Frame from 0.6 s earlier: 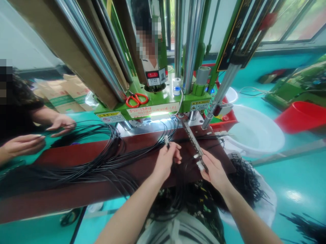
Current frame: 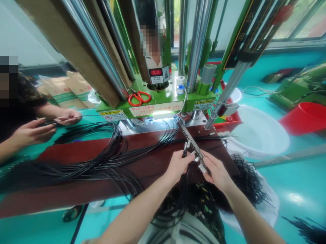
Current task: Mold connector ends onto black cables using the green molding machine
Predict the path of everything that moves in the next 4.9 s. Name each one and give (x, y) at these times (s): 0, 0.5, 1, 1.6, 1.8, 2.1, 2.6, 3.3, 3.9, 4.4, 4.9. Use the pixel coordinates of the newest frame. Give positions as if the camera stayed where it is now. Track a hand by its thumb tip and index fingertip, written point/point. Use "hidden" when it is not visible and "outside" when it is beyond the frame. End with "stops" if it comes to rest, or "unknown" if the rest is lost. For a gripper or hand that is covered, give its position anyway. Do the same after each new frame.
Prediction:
black cable bunch with metal plugs: (186, 156) (184, 155) (184, 159) (184, 160) (184, 160) (183, 162) (184, 165) (182, 165) (180, 169) (183, 171) (180, 163)
metal connector holder bar: (194, 146) (191, 146) (192, 143) (190, 145) (190, 146) (188, 146) (189, 149) (186, 151) (184, 154) (184, 156) (174, 149)
left hand: (197, 153)/(190, 159) (188, 147)/(187, 153) (186, 149)/(184, 155) (184, 150)/(181, 156) (183, 150)/(180, 155) (179, 149)/(178, 156) (181, 149)/(174, 163) (166, 145)/(167, 152) (169, 148)/(168, 157) (174, 155)/(172, 164) (167, 164)/(165, 168)
right hand: (203, 156)/(197, 150) (199, 157)/(194, 151) (203, 156)/(198, 151) (201, 157)/(196, 151) (200, 158)/(195, 152) (198, 160)/(193, 153) (199, 160)/(194, 154) (198, 161)/(192, 155) (195, 163)/(188, 157) (201, 166)/(190, 157) (192, 151)/(191, 149)

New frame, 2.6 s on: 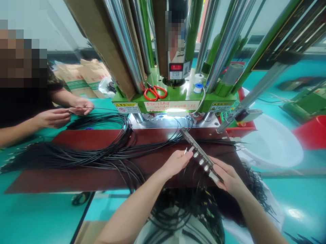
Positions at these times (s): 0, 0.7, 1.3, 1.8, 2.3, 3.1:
black cable bunch with metal plugs: (194, 167) (191, 167) (189, 171) (192, 174) (189, 164) (191, 161)
metal connector holder bar: (200, 152) (197, 153) (194, 156) (196, 158) (185, 149) (189, 148)
left hand: (193, 151)/(184, 164) (178, 145)/(178, 152) (181, 148)/(179, 157) (185, 156)/(182, 164) (177, 164)/(173, 168) (176, 158)/(174, 162)
right hand: (212, 164)/(204, 157) (210, 166)/(203, 158) (207, 167)/(198, 159) (213, 171)/(202, 160) (202, 154)/(201, 151) (231, 139)/(231, 142)

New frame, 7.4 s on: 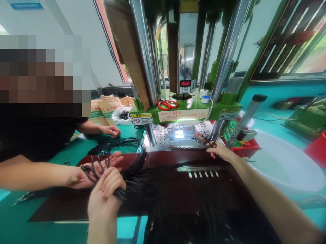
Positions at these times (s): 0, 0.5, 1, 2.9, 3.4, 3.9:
black cable bunch with metal plugs: (206, 184) (206, 184) (206, 184) (187, 144) (189, 146) (187, 144)
black cable bunch with molded ends: (99, 169) (103, 170) (103, 139) stops
metal connector holder bar: (200, 169) (200, 169) (200, 169) (187, 135) (188, 134) (183, 132)
black plastic runner scrap: (208, 141) (237, 147) hidden hidden hidden hidden
left hand: (112, 171)/(101, 177) (103, 168)/(114, 162) (182, 217)/(184, 207) (184, 134)/(188, 137) (182, 132)/(183, 136) (174, 134)/(173, 130)
right hand: (206, 149)/(208, 147) (235, 153)/(233, 146) (279, 189)/(274, 178) unknown

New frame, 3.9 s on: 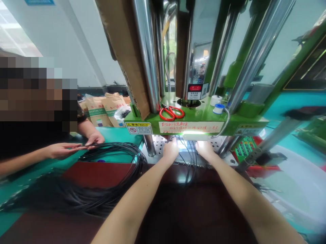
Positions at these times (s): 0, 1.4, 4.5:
black cable bunch with metal plugs: (190, 156) (191, 162) (194, 165)
left hand: (176, 144)/(175, 139) (186, 141)/(186, 141) (132, 242)/(127, 232)
right hand: (197, 143)/(197, 144) (188, 138)/(187, 141) unknown

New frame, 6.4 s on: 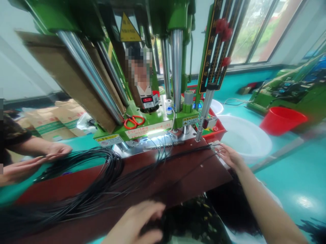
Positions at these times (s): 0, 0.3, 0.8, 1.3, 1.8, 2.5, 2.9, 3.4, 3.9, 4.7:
loose black cables with metal tips: (199, 149) (201, 149) (196, 140) (186, 155) (171, 159) (128, 167) (139, 168) (174, 156) (192, 148) (196, 146)
left hand: (154, 209)/(148, 199) (190, 158)/(186, 153) (189, 147)/(189, 146) (171, 166)/(170, 167) (164, 168)/(164, 168) (104, 180)/(97, 181) (102, 175)/(97, 178) (131, 192)/(131, 179) (184, 165)/(182, 149) (187, 156)/(187, 153)
right hand: (221, 145)/(219, 144) (220, 144)/(219, 144) (227, 149)/(227, 150) (198, 162)/(195, 160) (181, 160)/(182, 163) (135, 162)/(137, 163) (124, 175)/(125, 176) (161, 178)/(156, 179) (204, 160)/(200, 157) (194, 154)/(193, 156)

